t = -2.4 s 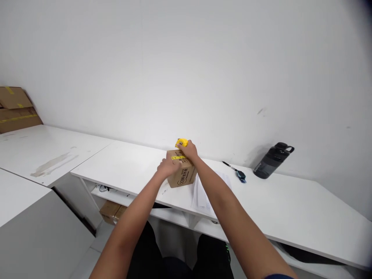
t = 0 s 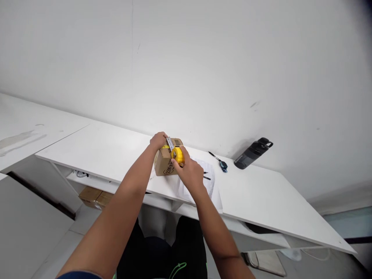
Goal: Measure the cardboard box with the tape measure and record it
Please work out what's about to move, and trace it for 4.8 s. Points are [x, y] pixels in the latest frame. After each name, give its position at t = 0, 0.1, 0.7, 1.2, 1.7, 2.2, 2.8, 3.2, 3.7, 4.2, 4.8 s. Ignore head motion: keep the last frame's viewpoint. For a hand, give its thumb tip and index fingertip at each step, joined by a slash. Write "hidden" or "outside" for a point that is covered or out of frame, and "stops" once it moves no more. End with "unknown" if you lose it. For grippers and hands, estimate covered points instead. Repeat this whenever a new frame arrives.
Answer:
small brown cardboard box with yellow tape: hidden hidden [167, 159] [153, 162] [154, 168] [156, 172] [153, 165] [152, 164] [155, 170] [154, 146] [149, 143]
yellow tape measure: [178, 156] [177, 153] [164, 135] [142, 131] [132, 161] [137, 158] [181, 152] [177, 154] [141, 156] [189, 182] [207, 218]
red and black pen: [205, 177] [205, 177] [205, 177] [205, 177] [205, 177] [205, 177] [205, 177] [205, 177] [205, 177] [205, 177] [201, 169]
right hand: [174, 158]/[181, 146] [174, 159]/[182, 146] [161, 138]/[166, 128] [140, 136]/[145, 119] [135, 166]/[127, 151] [140, 163]/[132, 148] [184, 160]/[180, 142] [180, 161]/[176, 150] [145, 162]/[141, 150] [192, 190]/[193, 179] [209, 175]/[208, 168]

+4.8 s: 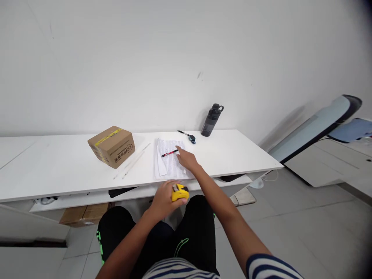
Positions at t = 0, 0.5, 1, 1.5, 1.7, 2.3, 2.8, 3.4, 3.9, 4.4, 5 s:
yellow tape measure: [180, 193] [194, 189] [193, 186] [193, 187] [193, 188] [194, 187] [194, 190] [193, 189] [193, 188] [163, 182] [184, 194]
red and black pen: [170, 153] [198, 157] [199, 160] [199, 160] [199, 160] [200, 161] [198, 161] [199, 160] [181, 158] [178, 157] [178, 157]
left hand: [185, 199]/[180, 185] [197, 196]/[198, 186] [194, 190]/[194, 182] [192, 190]/[193, 181] [192, 191]/[194, 181] [192, 190]/[194, 181] [192, 187]/[195, 181] [190, 186]/[196, 180] [198, 200]/[192, 186] [167, 188]/[158, 177] [117, 157]/[109, 140]
right hand: [177, 156]/[176, 149] [191, 154]/[190, 158] [189, 157]/[189, 163] [190, 157]/[189, 163] [189, 158]/[189, 163] [191, 158]/[190, 163] [190, 159]/[191, 165] [192, 158]/[192, 164] [191, 159]/[189, 155] [175, 187]/[165, 172] [193, 194]/[181, 185]

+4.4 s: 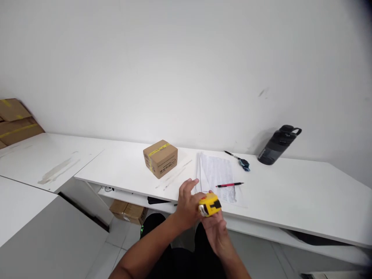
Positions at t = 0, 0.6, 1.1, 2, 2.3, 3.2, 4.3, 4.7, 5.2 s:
small brown cardboard box with yellow tape: [160, 158] [162, 159] [173, 177] [175, 179] [175, 179] [177, 181] [180, 179] [177, 179] [176, 181]
yellow tape measure: [210, 205] [235, 230] [189, 169] [203, 166] [198, 163] [176, 153] [197, 186] [187, 175] [175, 156]
left hand: [214, 214]/[204, 197] [164, 165]/[160, 149] [164, 170]/[163, 157] [160, 174]/[157, 165] [160, 173]/[157, 165] [152, 175]/[149, 168] [166, 167]/[163, 164] [165, 168]/[162, 165] [161, 169]/[159, 166]
right hand: [226, 217]/[211, 194] [249, 235]/[230, 217] [182, 172]/[195, 162] [198, 171]/[203, 162] [192, 167]/[197, 158] [172, 153]/[177, 145] [193, 185]/[198, 176] [184, 174]/[188, 165] [170, 157]/[177, 147]

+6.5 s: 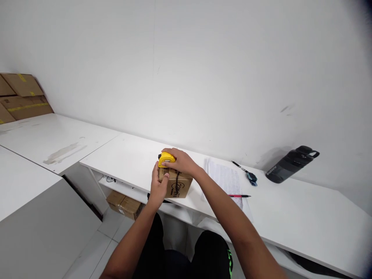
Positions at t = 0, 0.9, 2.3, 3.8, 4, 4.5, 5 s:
small brown cardboard box with yellow tape: [176, 180] [174, 174] [173, 168] stops
yellow tape measure: [166, 160] [200, 161] [213, 224] [250, 237] stops
red and black pen: [238, 196] [238, 196] [238, 196] [268, 202] stops
left hand: [166, 173]/[157, 162] [166, 171]/[159, 161] [217, 235]/[216, 218] [251, 243]/[250, 231] stops
right hand: [164, 163]/[161, 153] [202, 165]/[196, 155] [231, 230]/[217, 212] [254, 195]/[257, 204] [255, 195]/[258, 204] [256, 195]/[260, 205] [256, 196]/[262, 206]

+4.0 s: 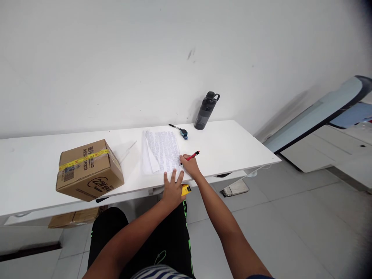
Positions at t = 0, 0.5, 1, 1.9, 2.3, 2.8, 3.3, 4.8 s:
small brown cardboard box with yellow tape: [90, 171] [90, 171] [90, 171] [90, 171] [90, 171] [90, 171] [101, 186] [110, 183]
yellow tape measure: [185, 190] [185, 190] [185, 190] [184, 192] [182, 199] [123, 209] [55, 169] [82, 155]
red and black pen: [191, 157] [191, 156] [192, 157] [191, 157] [175, 163] stops
left hand: [186, 195]/[185, 185] [186, 195]/[185, 185] [186, 195]/[184, 185] [185, 197]/[184, 186] [186, 207]/[181, 199] [128, 210]/[115, 193] [67, 186]/[62, 182] [86, 184]/[65, 175]
right hand: [181, 157]/[185, 163] [182, 156]/[186, 163] [182, 156]/[187, 163] [182, 156]/[185, 164] [182, 155]/[181, 147] [131, 216]/[125, 186] [46, 178]/[62, 158] [76, 159]/[83, 145]

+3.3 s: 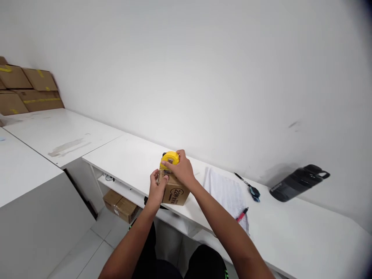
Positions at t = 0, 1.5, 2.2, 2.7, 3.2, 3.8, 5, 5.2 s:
small brown cardboard box with yellow tape: [175, 188] [183, 190] [182, 188] [176, 186] [167, 186] [172, 191] [166, 182] [171, 169]
yellow tape measure: [170, 160] [181, 159] [193, 173] [194, 159] [168, 167] [173, 173] [160, 165] [182, 180]
left hand: [165, 174]/[157, 169] [176, 180]/[165, 166] [175, 179]/[166, 167] [159, 186]/[150, 173] [150, 178]/[151, 173] [152, 179]/[154, 169] [154, 172]/[152, 164] [159, 168]/[160, 161]
right hand: [166, 163]/[174, 156] [179, 161]/[184, 153] [188, 174]/[192, 166] [189, 160]/[195, 151] [163, 173]/[168, 159] [170, 178]/[169, 168] [156, 172]/[160, 161] [175, 187]/[183, 171]

